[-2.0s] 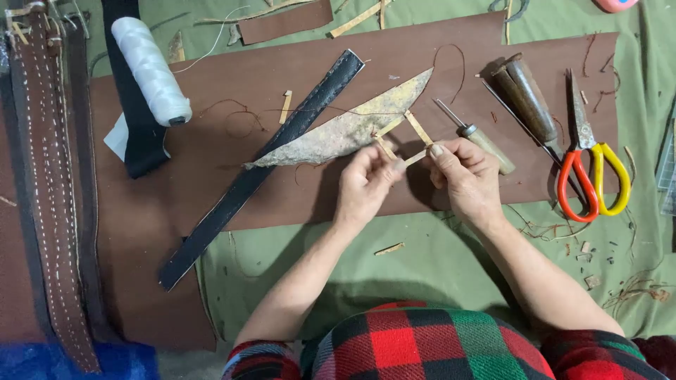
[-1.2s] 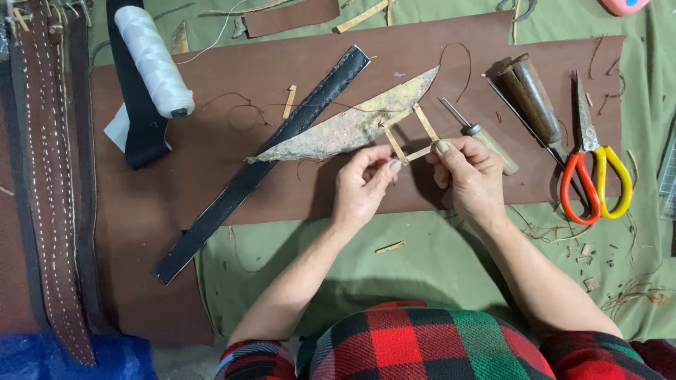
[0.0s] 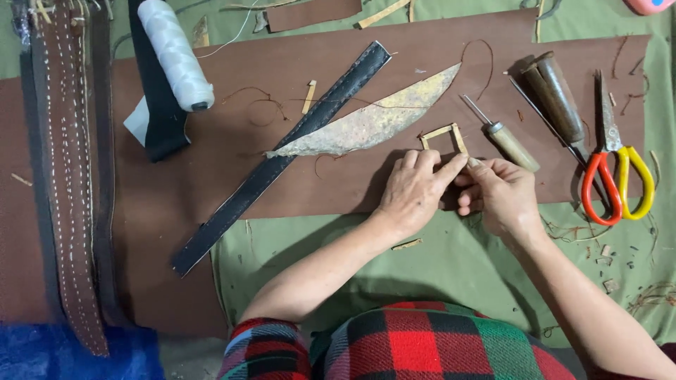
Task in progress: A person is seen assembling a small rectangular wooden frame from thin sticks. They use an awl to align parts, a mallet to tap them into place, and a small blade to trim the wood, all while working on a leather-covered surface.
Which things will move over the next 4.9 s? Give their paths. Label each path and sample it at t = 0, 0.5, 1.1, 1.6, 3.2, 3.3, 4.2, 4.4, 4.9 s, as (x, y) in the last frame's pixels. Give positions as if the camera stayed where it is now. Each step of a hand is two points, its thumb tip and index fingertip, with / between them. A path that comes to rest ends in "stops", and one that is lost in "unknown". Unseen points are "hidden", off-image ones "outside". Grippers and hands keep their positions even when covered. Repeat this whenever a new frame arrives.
left hand: (446, 185)/(463, 156) (438, 174)/(470, 149) (440, 171)/(464, 160) (455, 170)/(463, 160) unknown
right hand: (471, 159)/(465, 171) (470, 163)/(469, 174) (467, 175)/(472, 158) (468, 178)/(473, 159) (483, 182)/(493, 163) (483, 182)/(493, 164) (470, 181)/(477, 160) (469, 187)/(475, 165) (472, 186)/(478, 170)

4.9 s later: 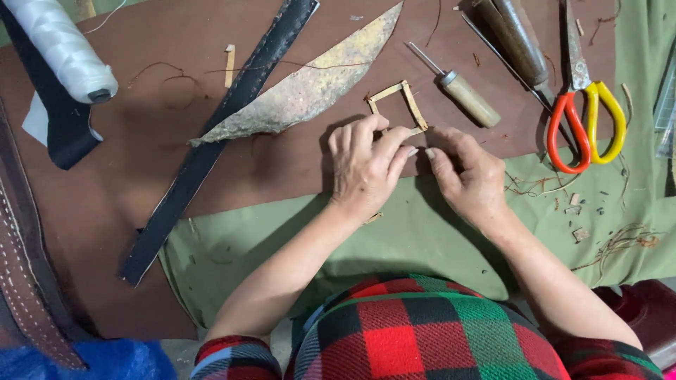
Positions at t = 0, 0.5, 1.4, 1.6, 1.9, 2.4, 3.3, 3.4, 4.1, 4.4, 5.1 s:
small rectangular wooden frame: (397, 110) (398, 114) (394, 121) (395, 120) (407, 120) (406, 139) stops
wooden-handled awl: (464, 94) (464, 94) (464, 94) (462, 93) (460, 92) (464, 94) (516, 84) (528, 81) (512, 91) stops
left hand: (410, 148)/(405, 132) (401, 150)/(400, 137) (392, 148)/(391, 151) (385, 139)/(388, 153) (400, 133)/(400, 144) (396, 125)/(393, 135) (405, 119)/(408, 111) (406, 118)/(409, 110) (405, 119)/(410, 109) (405, 119)/(410, 110) (400, 119)/(410, 107)
right hand: (432, 150)/(437, 131) (438, 148)/(442, 133) (492, 123)/(497, 111) (492, 122)/(500, 108) (484, 125)/(499, 105) (478, 122)/(490, 102) (470, 88)/(480, 75) (484, 86)/(481, 81) (466, 100)/(460, 99) stops

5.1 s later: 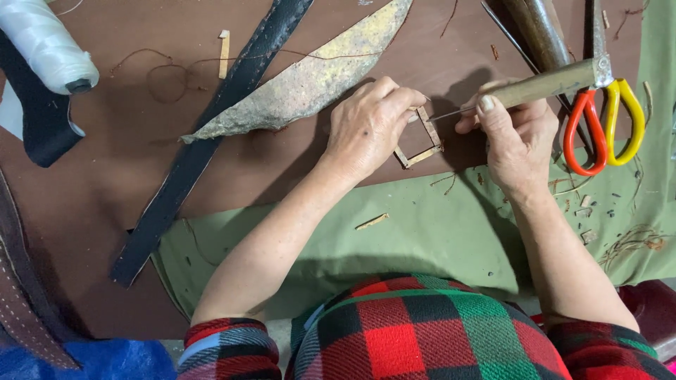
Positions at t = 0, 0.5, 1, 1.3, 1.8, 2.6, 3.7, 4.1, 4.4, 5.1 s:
wooden-handled awl: (533, 89) (525, 84) (523, 86) (526, 87) (527, 88) (543, 99) (529, 100) (528, 100) (505, 102) (455, 115)
left hand: (408, 114)/(419, 102) (409, 113)/(422, 98) (411, 109)/(423, 99) (410, 108)/(424, 99) (411, 110)/(423, 100) (409, 114)/(419, 102) (406, 114)/(419, 103) (407, 115)/(419, 104) (405, 115)/(418, 104) (468, 135)/(472, 90)
right hand: (483, 98)/(475, 98) (480, 91)/(474, 102) (482, 91)/(471, 100) (483, 94)/(475, 99) (485, 93)/(479, 98) (491, 104)/(488, 100) (481, 107)/(477, 103) (478, 105)/(476, 105) (453, 116)/(464, 106) (435, 130)/(445, 123)

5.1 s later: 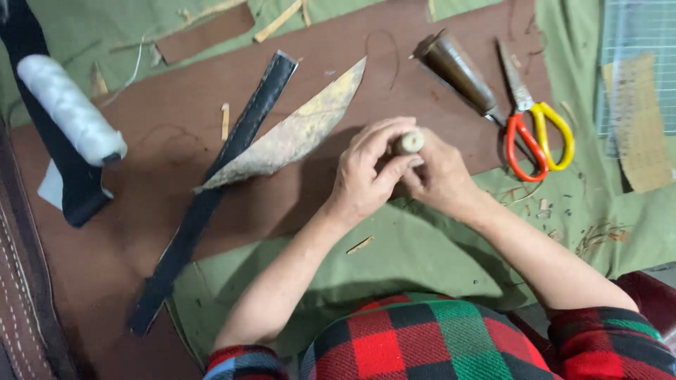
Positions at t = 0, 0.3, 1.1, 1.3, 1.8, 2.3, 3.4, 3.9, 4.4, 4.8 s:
small rectangular wooden frame: (391, 172) (393, 175) (393, 175) (393, 175) (393, 175) (382, 164) (316, 208) (337, 212) (344, 213) (344, 213)
wooden-handled awl: (409, 144) (402, 134) (408, 138) (397, 139) (414, 153) (454, 86) (382, 108) (377, 175) (364, 187) (418, 135)
dark wood and metal mallet tool: (459, 76) (457, 64) (481, 94) (498, 65) (494, 93) stops
blade-shaped mottled stone slab: (293, 137) (293, 137) (293, 137) (293, 137) (293, 137) (293, 137) (314, 131) (347, 158) (353, 157) (357, 163)
left hand: (417, 157)/(412, 123) (404, 148)/(406, 127) (409, 155)/(409, 126) (407, 159)/(400, 128) (418, 170)/(408, 135) (405, 194)/(403, 186) (344, 227)/(341, 225) (346, 226)/(347, 222) (318, 185)/(318, 178) (310, 152)/(324, 143)
right hand: (398, 158)/(405, 151) (467, 88)/(499, 54) (474, 128)/(503, 59) (495, 94)/(512, 63) (400, 165)/(409, 134) (434, 108)/(446, 108) (395, 130)/(386, 119) (389, 180)/(385, 170) (380, 182)/(376, 177) (397, 164)/(396, 152)

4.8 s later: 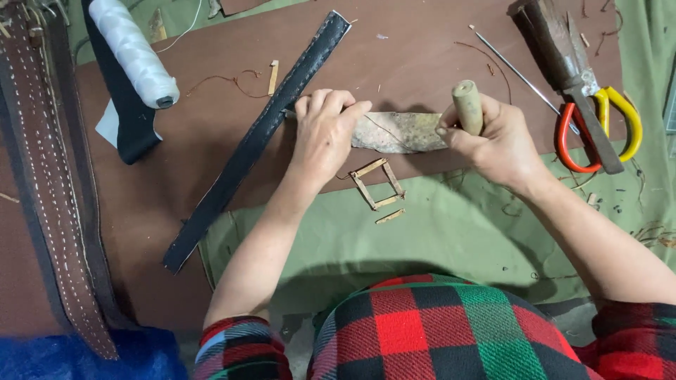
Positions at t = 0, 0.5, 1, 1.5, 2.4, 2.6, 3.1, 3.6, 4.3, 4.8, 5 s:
wooden-handled awl: (468, 109) (435, 120) (441, 112) (441, 113) (443, 114) (442, 114) (443, 115) (443, 114) (454, 112) (502, 120) (521, 123)
long brown thread: (505, 76) (505, 76) (505, 76) (505, 76) (505, 76) (505, 76) (505, 76) (505, 76) (508, 76) (658, 100) hidden
left hand: (352, 117)/(368, 109) (349, 110)/(357, 114) (361, 115)/(372, 109) (366, 116)/(372, 111) (367, 115)/(370, 111) (367, 121)/(369, 120) (368, 122)/(366, 121) (394, 137)/(392, 137) (406, 135)/(410, 127) (393, 136)/(398, 120) (391, 137)/(393, 122)
right hand: (441, 137)/(442, 124) (426, 148)/(424, 136) (423, 140)/(424, 130) (423, 141)/(426, 131) (425, 142)/(426, 131) (424, 140)/(425, 129) (424, 141)/(425, 129) (424, 142)/(427, 131) (425, 137)/(426, 128) outside unknown

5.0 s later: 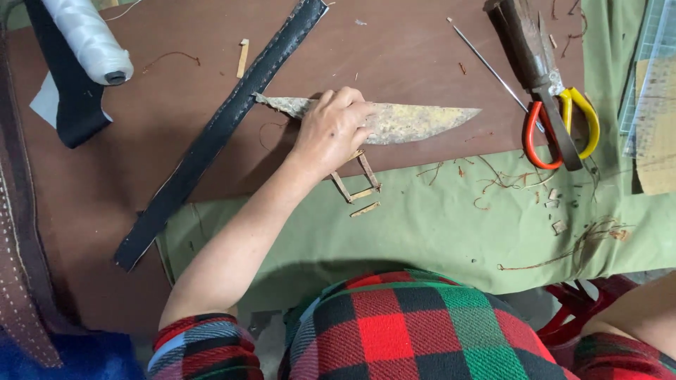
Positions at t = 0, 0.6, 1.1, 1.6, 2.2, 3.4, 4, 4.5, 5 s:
small rectangular wooden frame: (355, 176) (354, 176) (367, 161) (378, 118) (379, 114) (382, 117) (383, 116) hidden hidden
wooden-handled awl: (495, 121) (547, 132) (458, 172) (447, 174) (572, 58) (470, 36) (456, 38) (426, 77) (402, 73)
left hand: (369, 130)/(371, 115) (341, 170)/(330, 157) (354, 149)/(350, 146) (366, 103)/(370, 93) (399, 127)/(390, 88) (401, 129)/(389, 92) (400, 126)/(389, 89) (420, 102)/(412, 42) (425, 90)/(421, 58)

